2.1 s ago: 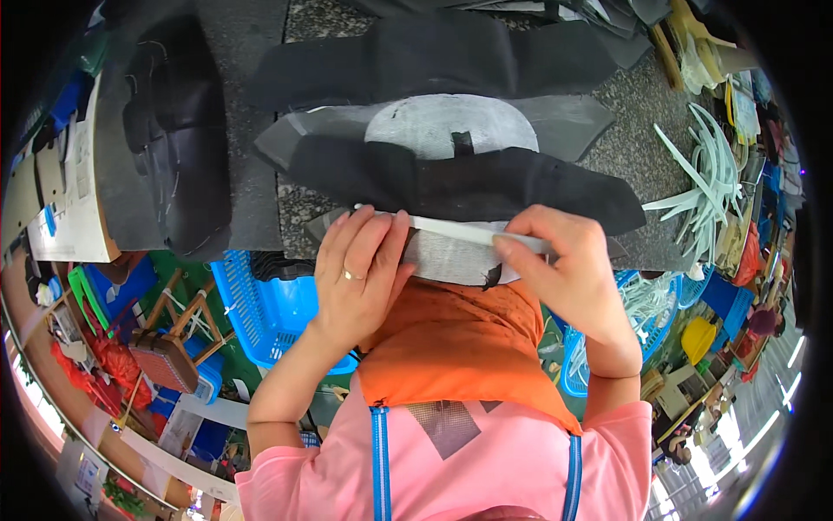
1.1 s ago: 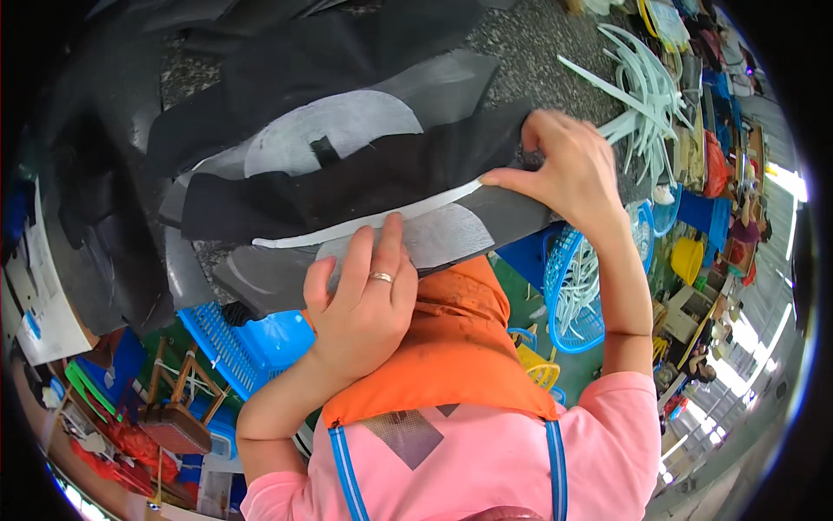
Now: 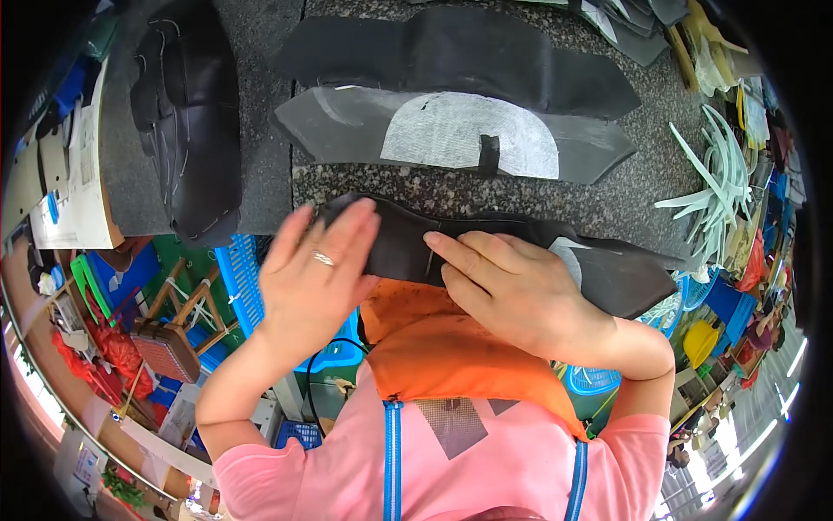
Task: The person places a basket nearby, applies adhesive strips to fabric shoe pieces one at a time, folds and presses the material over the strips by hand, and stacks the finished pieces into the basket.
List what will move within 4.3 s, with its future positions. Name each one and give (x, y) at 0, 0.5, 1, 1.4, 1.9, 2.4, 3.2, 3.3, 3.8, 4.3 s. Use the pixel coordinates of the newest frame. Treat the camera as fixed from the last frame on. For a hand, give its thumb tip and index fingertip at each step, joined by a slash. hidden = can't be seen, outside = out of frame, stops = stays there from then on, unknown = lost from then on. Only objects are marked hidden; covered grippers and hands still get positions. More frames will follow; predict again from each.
black and grey fabric shoe piece: (469, 245) (471, 239) (476, 235) (478, 229) (471, 235) (484, 226) (490, 225) (484, 224) (415, 189) (183, 116)
black and grey fabric shoe piece: (466, 94) (466, 94) (466, 94) (466, 94) (466, 94) (466, 94) (466, 94) (466, 94) (466, 94) (472, 136)
left hand: (359, 278)/(370, 223) (487, 276)/(503, 237) (498, 275)/(527, 248) (511, 271)/(531, 249) (496, 290)/(524, 262) (472, 290)/(487, 255) (479, 274)/(484, 261) (468, 279)/(478, 268) (412, 279)/(366, 158) (476, 229)/(505, 167)
right hand: (474, 300)/(462, 274) (585, 262)/(579, 225) (574, 269)/(572, 242) (582, 236)/(595, 216) (563, 272)/(589, 226) (525, 256)/(523, 246) (528, 286)/(517, 266) (519, 281)/(512, 259) (525, 291)/(513, 268) (666, 145)/(671, 145)

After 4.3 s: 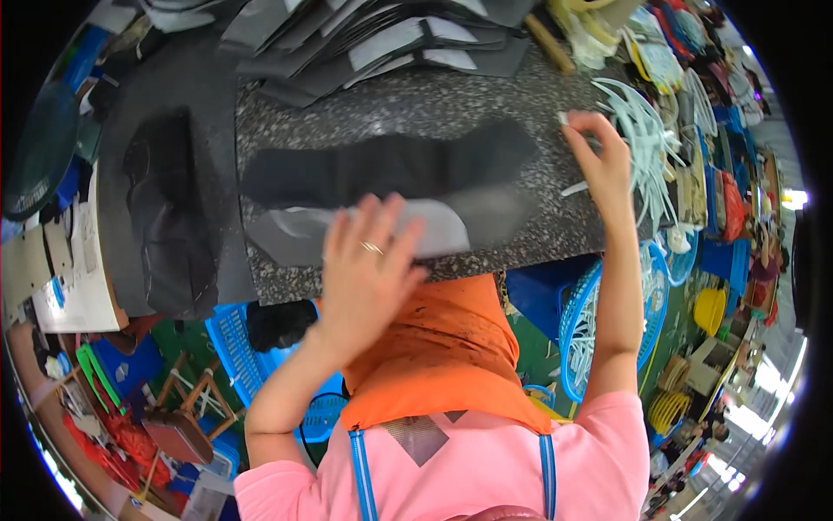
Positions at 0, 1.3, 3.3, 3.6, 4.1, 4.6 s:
black and grey fabric shoe piece: (388, 195) (382, 226) (395, 253) (409, 253) (418, 252) (414, 259)
pale adhesive strip: (579, 128) (387, 234) (476, 210) hidden hidden hidden
left hand: (410, 271)/(412, 212) (409, 304)/(415, 251) (395, 340)/(369, 242) (418, 283)/(435, 247) (450, 280)/(457, 255) (431, 287)/(444, 253)
right hand: (567, 137)/(572, 135) (457, 236)/(469, 233) (410, 315)/(393, 292) (506, 260)/(484, 223) (498, 214)/(502, 192) (498, 247)/(501, 205)

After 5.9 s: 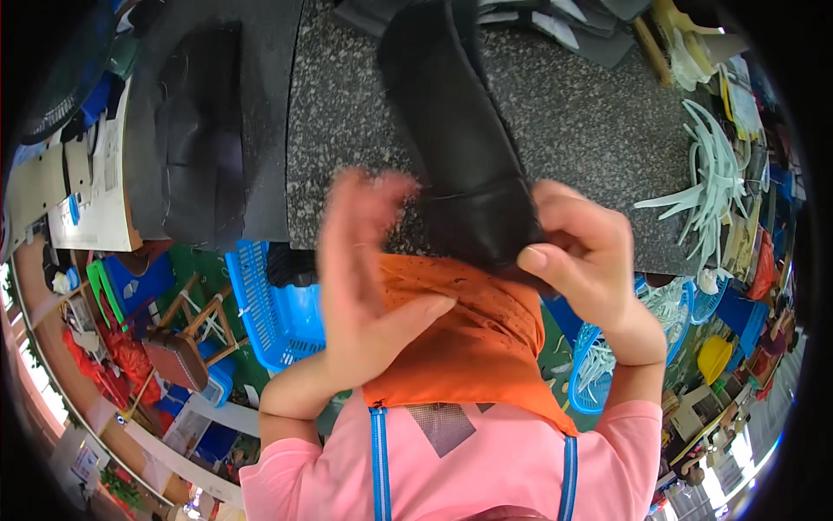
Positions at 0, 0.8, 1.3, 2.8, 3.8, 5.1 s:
black and grey fabric shoe piece: (462, 143) (215, 131) stops
black and grey fabric shoe piece: hidden outside (487, 193) (473, 206) (464, 202) (488, 231)
pale adhesive strip: hidden (677, 190) (541, 269) (493, 218) (462, 207) (577, 208)
right hand: (514, 258)/(512, 242) (653, 207)/(656, 195) (536, 273)/(546, 260) (562, 214)/(587, 220) (442, 162)/(444, 154) (448, 286)/(454, 274)

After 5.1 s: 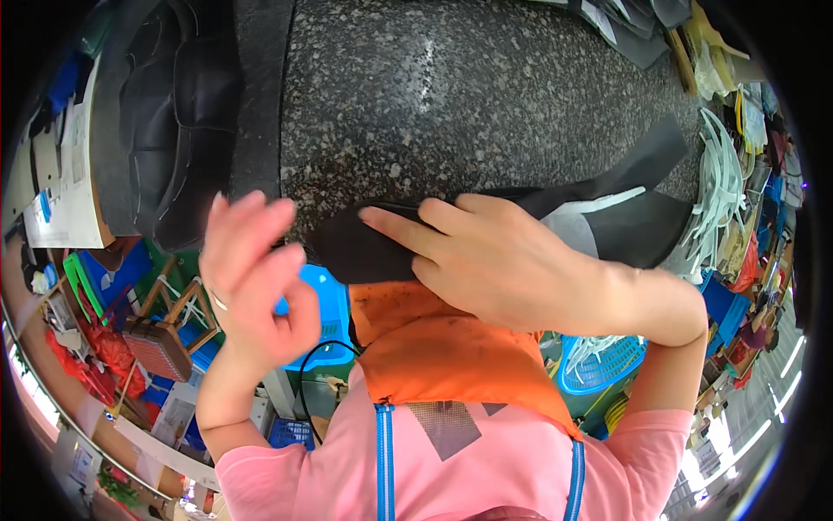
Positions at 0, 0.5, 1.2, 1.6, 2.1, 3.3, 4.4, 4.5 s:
black and grey fabric shoe piece: (501, 228) (504, 216) (517, 207) (502, 215) (499, 205) (512, 215) (498, 214) (499, 208)
pale adhesive strip: (592, 204) (603, 175) (578, 173) hidden hidden hidden hidden hidden
left hand: (304, 256)/(316, 231) (490, 248)/(497, 205) (522, 217)/(541, 190) (515, 250)/(534, 225) (531, 240)/(548, 220) (488, 267)/(502, 243) (447, 256)/(461, 234) (447, 253)/(464, 224)
right hand: (453, 284)/(459, 270) (572, 250)/(564, 211) (577, 246)/(582, 191) (595, 187)/(602, 167) (585, 216)/(598, 173) (540, 260)/(535, 239) (492, 251)/(482, 218) (496, 244)/(485, 214)

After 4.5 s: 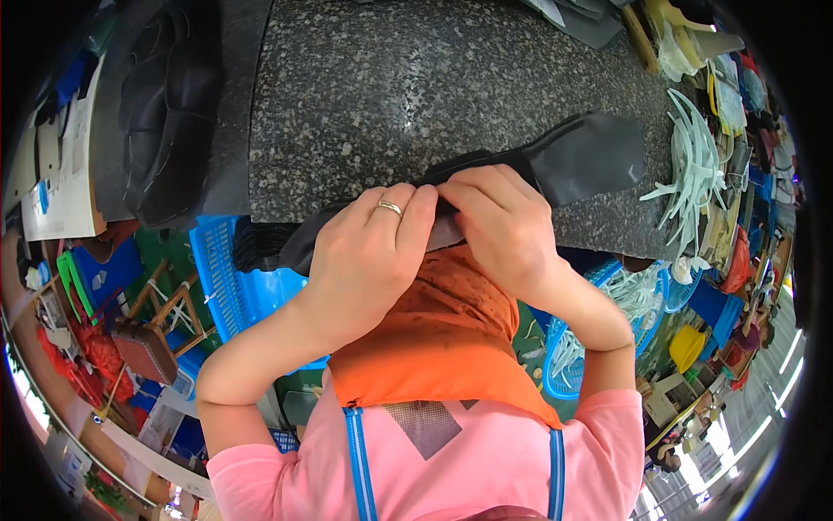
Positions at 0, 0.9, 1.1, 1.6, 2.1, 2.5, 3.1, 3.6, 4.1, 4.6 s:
black and grey fabric shoe piece: (456, 189) (478, 196) (477, 196) (475, 192) (469, 197) (468, 195) (471, 200) (451, 191) (184, 59) (132, 95)
left hand: (409, 237)/(422, 205) (459, 239)/(470, 213) (453, 251)/(467, 225) (458, 233)/(464, 220) (446, 260)/(461, 233) (450, 252)/(457, 232) (449, 264)/(466, 232) (415, 252)/(447, 200) (250, 92)/(217, 21) unknown
right hand: (458, 229)/(445, 197) (514, 237)/(506, 211) (502, 240)/(495, 213) (506, 239)/(499, 221) (491, 250)/(489, 226) (479, 254)/(484, 231) (487, 259)/(490, 226) (511, 232)/(509, 208) (503, 180)/(483, 189) (640, 196)/(641, 180)

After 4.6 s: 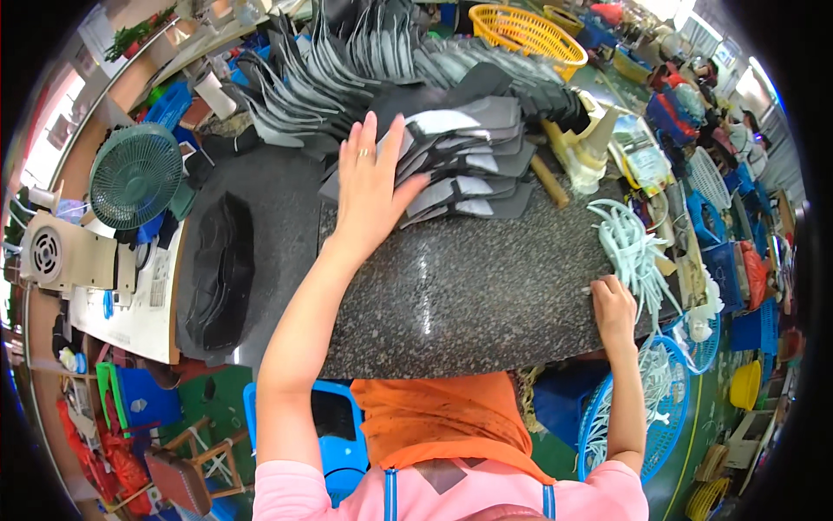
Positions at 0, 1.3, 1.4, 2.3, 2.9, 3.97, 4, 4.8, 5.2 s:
black and grey fabric shoe piece: (429, 115) (439, 329) (439, 329) (422, 336) (433, 337) (413, 340) (413, 340) (422, 345) (428, 345)
pale adhesive strip: (599, 285) (490, 332) (480, 333) (420, 356) (439, 346) (412, 348) (412, 349) (381, 354) (379, 351)
left hand: (406, 180)/(392, 125) (444, 342)/(445, 339) (436, 350)/(436, 347) (391, 388)/(384, 356) (454, 388)/(449, 355) (388, 384)/(393, 370) (388, 384)/(394, 370) (394, 390)/(385, 384) (398, 387)/(388, 384)
right hand: (598, 295)/(593, 283) (567, 285)/(569, 278) (580, 266)/(581, 252) (450, 354)/(461, 351) (498, 340)/(501, 335) (432, 330)/(426, 282) (435, 331)/(429, 290) (388, 351)/(387, 341) (383, 343)/(385, 338)

